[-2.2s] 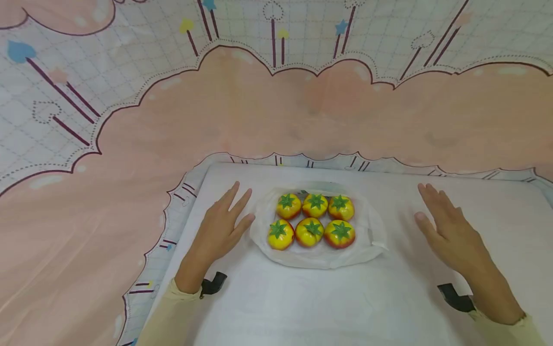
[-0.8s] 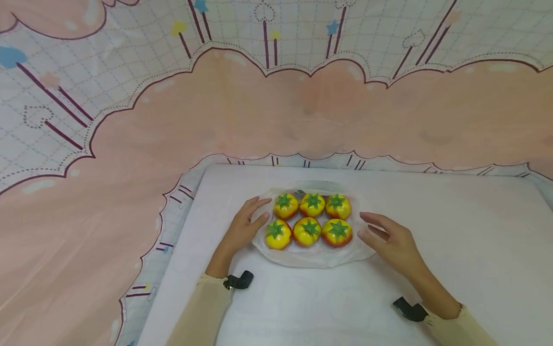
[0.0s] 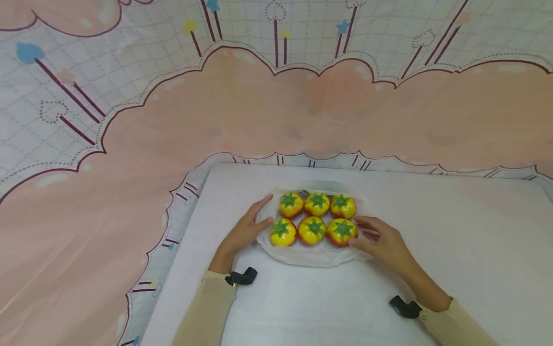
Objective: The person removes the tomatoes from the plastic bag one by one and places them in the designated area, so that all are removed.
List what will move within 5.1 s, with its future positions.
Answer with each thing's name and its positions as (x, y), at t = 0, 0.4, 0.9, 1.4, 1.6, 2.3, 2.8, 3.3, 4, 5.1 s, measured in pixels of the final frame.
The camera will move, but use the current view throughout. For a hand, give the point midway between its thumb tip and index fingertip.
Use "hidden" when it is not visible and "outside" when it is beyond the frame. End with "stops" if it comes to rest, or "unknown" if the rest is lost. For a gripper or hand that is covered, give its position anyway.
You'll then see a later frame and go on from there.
yellow-red tomato: (342, 232) (342, 232) (343, 232) (342, 231) (343, 232) (350, 230) (370, 223) (383, 214) (398, 209) (403, 207)
right hand: (345, 229) (341, 230) (339, 232) (338, 231) (338, 232) (346, 230) (366, 223) (380, 214) (396, 208) (402, 205)

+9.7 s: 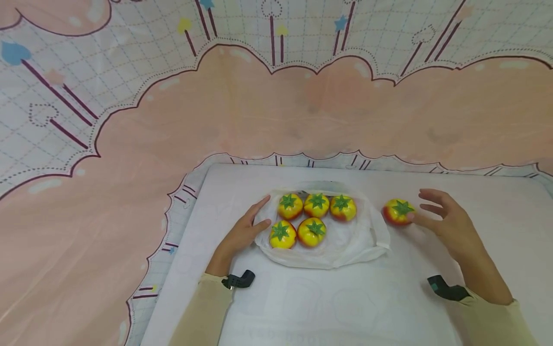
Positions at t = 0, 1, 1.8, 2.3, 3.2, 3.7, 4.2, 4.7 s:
right hand: (406, 200) (373, 202) (348, 205) (339, 204) (334, 201) (334, 203) stops

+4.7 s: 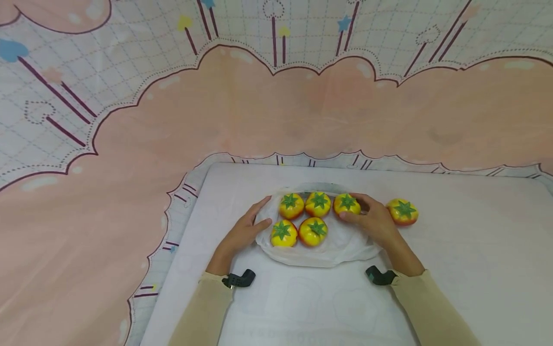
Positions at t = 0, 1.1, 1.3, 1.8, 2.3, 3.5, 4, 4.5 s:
yellow-red tomato: (347, 207) (353, 207) (356, 206) (370, 205) (388, 207) (422, 203) (430, 203) (436, 202)
right hand: (339, 204) (346, 202) (350, 202) (364, 200) (382, 201) (418, 195) (426, 194) (434, 194)

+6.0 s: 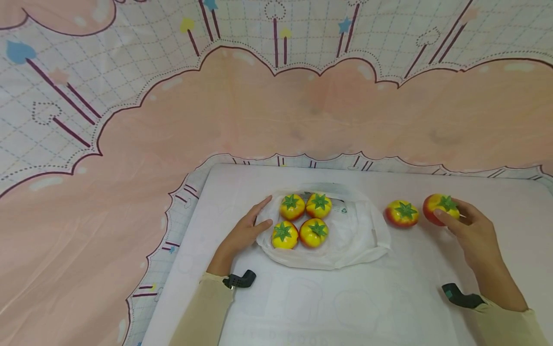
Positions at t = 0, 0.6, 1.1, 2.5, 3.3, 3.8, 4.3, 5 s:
right hand: (437, 202) (433, 206) (434, 209) (431, 212) (431, 212) (433, 211) (440, 206) (423, 198)

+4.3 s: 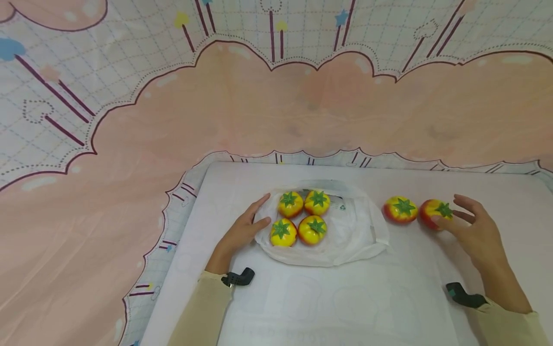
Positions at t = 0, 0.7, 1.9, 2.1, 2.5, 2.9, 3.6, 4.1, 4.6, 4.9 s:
right hand: (439, 202) (422, 194) (374, 196) (366, 197) (353, 198) (342, 200) (323, 202) (313, 201) (310, 199) (308, 199)

